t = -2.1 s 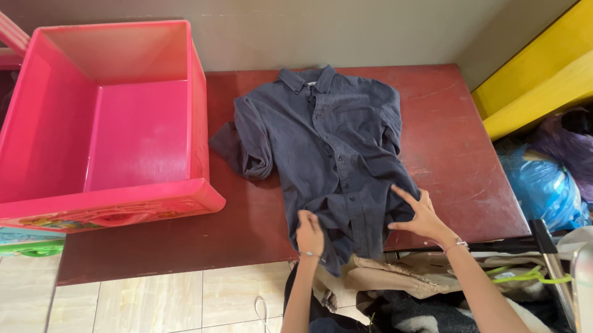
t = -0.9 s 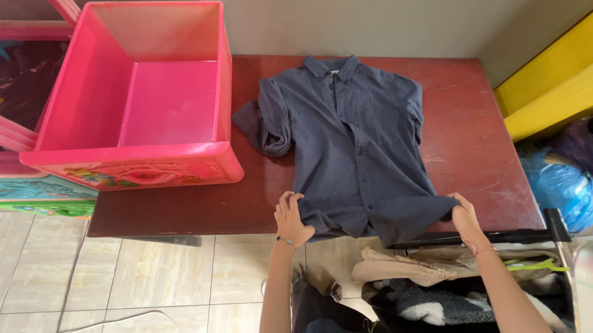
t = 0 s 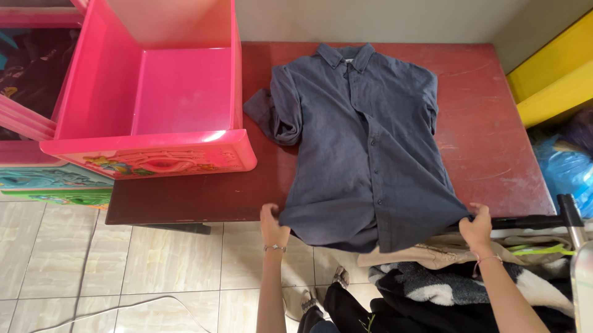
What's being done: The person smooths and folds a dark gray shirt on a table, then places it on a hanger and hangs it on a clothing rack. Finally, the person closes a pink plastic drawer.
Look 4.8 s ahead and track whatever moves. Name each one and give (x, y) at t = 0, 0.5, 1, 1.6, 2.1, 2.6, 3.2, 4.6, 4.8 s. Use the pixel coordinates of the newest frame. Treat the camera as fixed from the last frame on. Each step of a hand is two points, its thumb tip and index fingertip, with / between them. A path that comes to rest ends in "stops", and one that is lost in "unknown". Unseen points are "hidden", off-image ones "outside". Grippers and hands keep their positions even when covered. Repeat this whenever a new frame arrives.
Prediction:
left hand: (286, 218)/(277, 204) (273, 230)/(271, 220) (278, 250)/(276, 250) (299, 181)/(291, 177) (300, 183)/(292, 181) (296, 175)/(288, 177) (296, 155)/(283, 146) (381, 127)/(370, 119) (380, 128)/(374, 118)
right hand: (464, 212)/(473, 199) (472, 220)/(474, 213) (451, 248)/(447, 233) (445, 183)/(446, 174) (431, 147)/(431, 148) (434, 144)/(434, 147) (441, 139)/(442, 142) (454, 121)/(461, 120) (455, 128)/(473, 130)

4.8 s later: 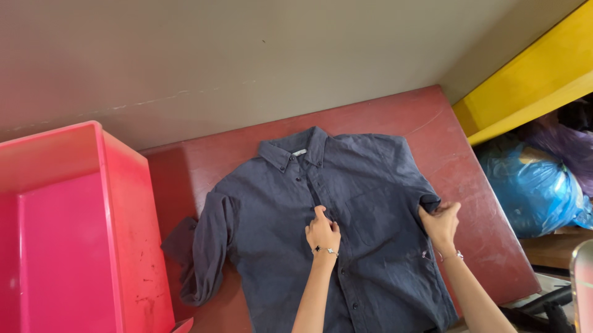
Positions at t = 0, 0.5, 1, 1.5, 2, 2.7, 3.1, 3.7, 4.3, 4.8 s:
left hand: (334, 223)/(325, 210) (310, 221)/(309, 205) (313, 224)/(309, 209) (352, 231)/(347, 209) (317, 206)/(312, 193) (274, 226)/(261, 221) (285, 228)/(274, 229) (284, 224)/(277, 223) (267, 218)/(262, 223) (260, 229)/(250, 232)
right hand: (421, 207)/(441, 207) (464, 196)/(472, 188) (471, 184)/(473, 174) (495, 206)/(519, 182) (386, 251)/(361, 232) (383, 251)/(375, 209) (383, 220)/(380, 203) (397, 165)/(391, 153) (395, 156)/(406, 137) (378, 195)/(388, 173)

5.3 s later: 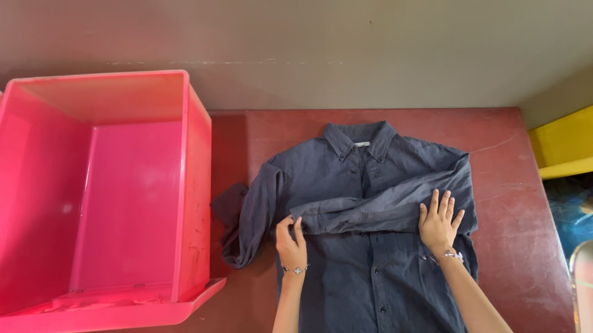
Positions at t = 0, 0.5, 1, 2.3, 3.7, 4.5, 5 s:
left hand: (300, 221)/(293, 221) (290, 213)/(284, 216) (288, 214)/(279, 215) (365, 218)/(361, 196) (398, 273)/(390, 236) (398, 218)/(395, 193) (400, 216)/(396, 191)
right hand: (421, 206)/(437, 191) (419, 208)/(436, 191) (422, 210)/(438, 193) (413, 203)/(418, 182) (429, 216)/(436, 195) (432, 193)/(445, 174) (454, 167)/(475, 149)

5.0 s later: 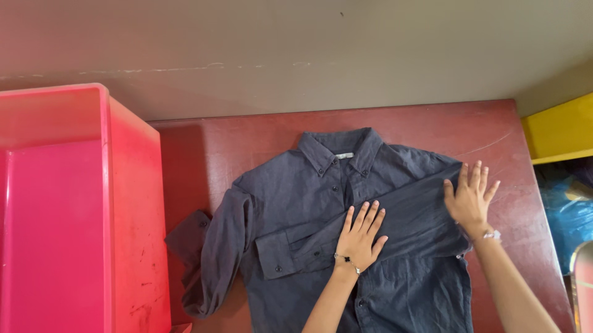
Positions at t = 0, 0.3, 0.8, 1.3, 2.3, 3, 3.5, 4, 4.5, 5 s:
left hand: (386, 237)/(381, 209) (387, 236)/(379, 204) (363, 203)/(357, 197) (358, 207)/(358, 198) (388, 228)/(387, 208) (452, 249)/(455, 239) (454, 257)/(459, 226) (415, 240)/(418, 215) (390, 232)/(383, 203) (391, 231)/(384, 202)
right hand: (445, 179)/(468, 159) (400, 220)/(401, 194) (408, 208)/(413, 185) (430, 206)/(452, 186) (461, 258)/(470, 243) (457, 252)/(465, 246) (476, 258)/(478, 247) (440, 243)/(453, 220) (391, 233)/(393, 210) (434, 194)/(456, 178)

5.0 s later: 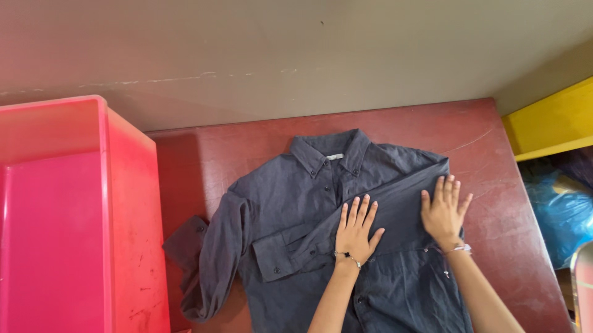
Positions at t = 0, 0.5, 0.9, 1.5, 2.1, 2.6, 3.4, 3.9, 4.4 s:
dark gray button-up shirt: (347, 250) (349, 251) (349, 253) (347, 252) (349, 256) (351, 260) (346, 267) (351, 266) (352, 267)
left hand: (383, 229)/(375, 201) (383, 229)/(374, 201) (383, 230)/(374, 202) (382, 231)/(374, 203) (343, 248)/(334, 220) (288, 267)/(257, 240) (263, 267)/(259, 265) (264, 254)/(261, 249) (264, 247)/(259, 243)
right hand: (423, 191)/(443, 174) (416, 197)/(427, 174) (387, 219)/(389, 197) (400, 216)/(409, 197) (411, 227)/(422, 204) (411, 224)/(423, 202) (385, 228)/(399, 203) (336, 248)/(345, 220) (337, 247)/(346, 219)

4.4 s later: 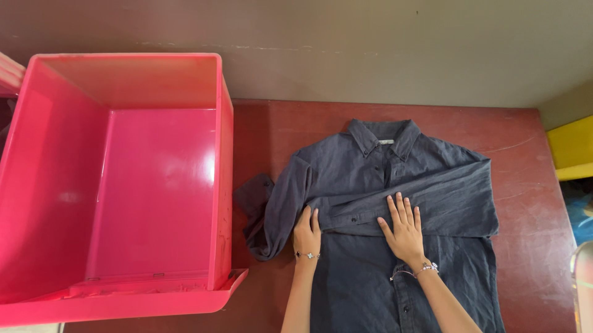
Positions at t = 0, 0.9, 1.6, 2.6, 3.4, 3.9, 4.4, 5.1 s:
left hand: (316, 210)/(310, 207) (345, 218)/(328, 193) (340, 215)/(327, 194) (520, 261)/(517, 239) (442, 251)/(438, 226) (367, 233)/(354, 210) (370, 236)/(362, 211) (357, 190)/(357, 176)
right hand: (380, 220)/(391, 196) (400, 217)/(409, 195) (452, 229)/(469, 213) (526, 271)/(517, 245) (468, 254)/(484, 235) (442, 249)/(453, 230) (395, 242)/(406, 219) (425, 200)/(425, 193)

